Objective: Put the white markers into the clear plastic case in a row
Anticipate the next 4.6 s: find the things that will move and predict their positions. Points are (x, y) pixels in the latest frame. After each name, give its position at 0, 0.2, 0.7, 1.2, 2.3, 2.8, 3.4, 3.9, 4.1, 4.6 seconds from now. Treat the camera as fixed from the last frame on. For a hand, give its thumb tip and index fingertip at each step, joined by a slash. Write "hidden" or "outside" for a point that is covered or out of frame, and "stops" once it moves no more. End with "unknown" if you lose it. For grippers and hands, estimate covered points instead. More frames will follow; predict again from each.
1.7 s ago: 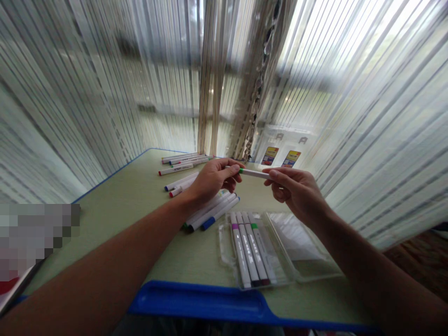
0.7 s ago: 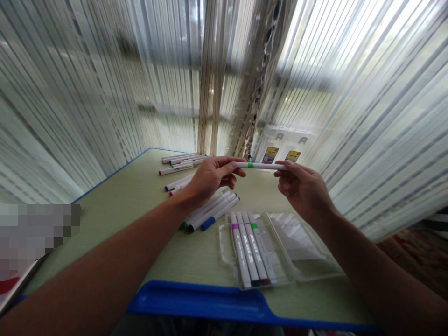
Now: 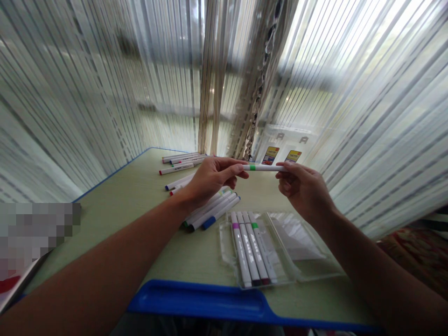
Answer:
white marker with green band: (264, 168) (261, 169) (259, 173) (260, 182) (259, 181) (252, 174) (250, 171) (256, 166) (259, 167) (261, 170)
left hand: (246, 169)/(249, 167) (246, 170)/(248, 171) (249, 174)/(245, 175) (256, 184)/(251, 184) (248, 175)/(251, 181) (232, 164)/(239, 168) (229, 162)/(235, 166) (235, 159)/(242, 163) (237, 161)/(247, 163) (241, 169)/(248, 167)
right hand: (282, 164)/(278, 166) (279, 165)/(276, 168) (273, 169)/(271, 170) (259, 183)/(260, 180) (260, 181)/(258, 185) (267, 176)/(260, 174) (267, 181)/(261, 171) (278, 165)/(268, 166) (281, 164)/(272, 165) (278, 165)/(273, 168)

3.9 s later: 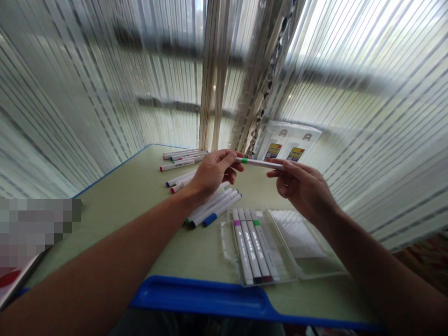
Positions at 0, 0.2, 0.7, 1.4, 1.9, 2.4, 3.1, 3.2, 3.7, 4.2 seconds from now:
white marker with green band: (258, 162) (262, 163) (263, 166) (261, 177) (260, 183) (260, 179) (258, 169) (258, 169) (260, 164) (266, 163)
left hand: (237, 156)/(244, 159) (239, 157)/(250, 159) (244, 165)/(250, 164) (255, 177)/(252, 178) (262, 186)/(256, 185) (255, 179)/(258, 178) (242, 163)/(247, 167) (239, 163)/(247, 166) (238, 159)/(246, 161) (246, 163)/(254, 157)
right hand: (281, 162)/(271, 163) (285, 160)/(275, 162) (282, 162)/(276, 164) (266, 177)/(263, 177) (257, 186)/(261, 187) (264, 178)/(263, 182) (280, 170)/(270, 170) (281, 169)/(270, 168) (283, 164)/(276, 164) (286, 161)/(282, 164)

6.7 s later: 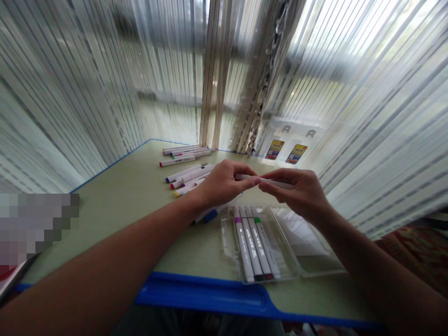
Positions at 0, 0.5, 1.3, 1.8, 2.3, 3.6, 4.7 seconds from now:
white marker with green band: (263, 180) (261, 178) (258, 169) (255, 163) (261, 161) (258, 168) (260, 179)
left hand: (262, 183)/(259, 184) (260, 178)/(259, 179) (244, 166)/(245, 169) (242, 162)/(240, 165) (240, 159)/(249, 160) (249, 167)/(245, 168) (261, 179)/(262, 180)
right hand: (259, 185)/(259, 183) (263, 179)/(262, 181) (274, 172)/(268, 169) (279, 165)/(271, 162) (286, 157)/(279, 160) (274, 167)/(274, 170) (261, 180)/(262, 184)

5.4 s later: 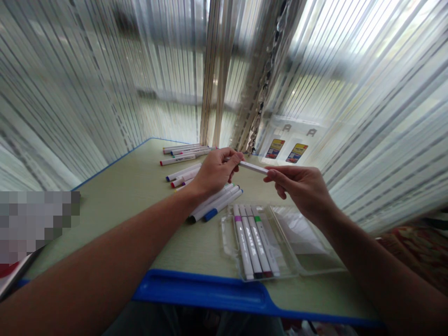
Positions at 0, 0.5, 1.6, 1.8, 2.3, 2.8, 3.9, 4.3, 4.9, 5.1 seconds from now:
white marker with green band: (253, 167) (256, 162) (260, 180) (263, 180) (248, 165) (247, 166) (260, 164) (259, 167) (269, 185) (269, 186)
left hand: (243, 155)/(242, 165) (235, 153)/(242, 152) (265, 180)/(252, 179) (261, 173)/(253, 173) (235, 150)/(235, 153) (239, 147)/(241, 150) (266, 150)/(267, 157) (272, 175)/(273, 172) (279, 196)/(287, 188) (279, 196)/(287, 188)
right hand: (268, 172)/(264, 172) (271, 168)/(269, 167) (257, 184)/(259, 187) (258, 181)/(262, 188) (264, 179)/(256, 172) (258, 188)/(251, 178) (256, 185)/(256, 189) (259, 183)/(258, 195) (257, 188)/(263, 196) (256, 188)/(264, 196)

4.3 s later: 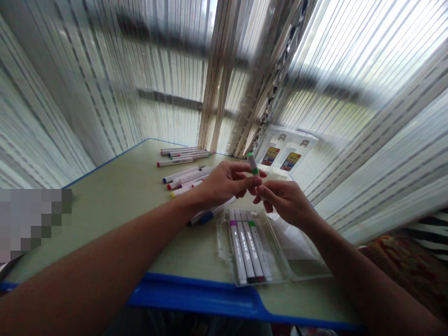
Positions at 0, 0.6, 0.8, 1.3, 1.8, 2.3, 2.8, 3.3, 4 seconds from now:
white marker with green band: (255, 174) (264, 192) (264, 192) (264, 192) (264, 193) (264, 193) (262, 184) (256, 178) (261, 172)
left hand: (268, 182)/(269, 179) (274, 202)/(282, 195) (273, 202)/(281, 195) (272, 202)/(283, 196) (271, 203)/(282, 196) (271, 204)/(281, 195) (275, 196)/(277, 189) (267, 177)/(265, 174) (252, 178)/(248, 177)
right hand: (255, 189)/(254, 200) (253, 194)/(259, 202) (252, 194)/(259, 202) (252, 194)/(257, 202) (250, 196)/(253, 201) (251, 196)/(253, 200) (254, 194)/(252, 198) (251, 193)/(250, 196) (277, 170)/(274, 175)

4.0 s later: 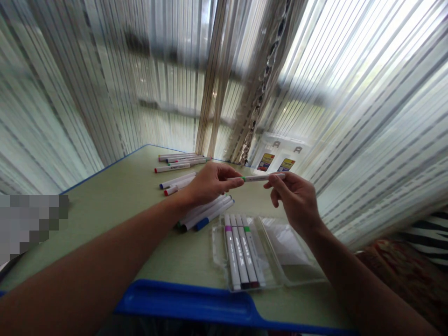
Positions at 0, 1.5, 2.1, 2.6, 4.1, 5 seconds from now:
white marker with green band: (255, 178) (252, 200) (253, 200) (257, 192) (254, 195) (255, 215)
left hand: (246, 184)/(243, 183) (252, 201)/(252, 199) (251, 202)/(252, 199) (251, 201)/(253, 199) (243, 183)/(246, 175) (258, 201)/(263, 197)
right hand: (270, 176)/(268, 181) (250, 206)/(248, 197) (250, 207)/(248, 197) (256, 197)/(259, 190) (252, 193)/(252, 194) (249, 216)/(248, 208)

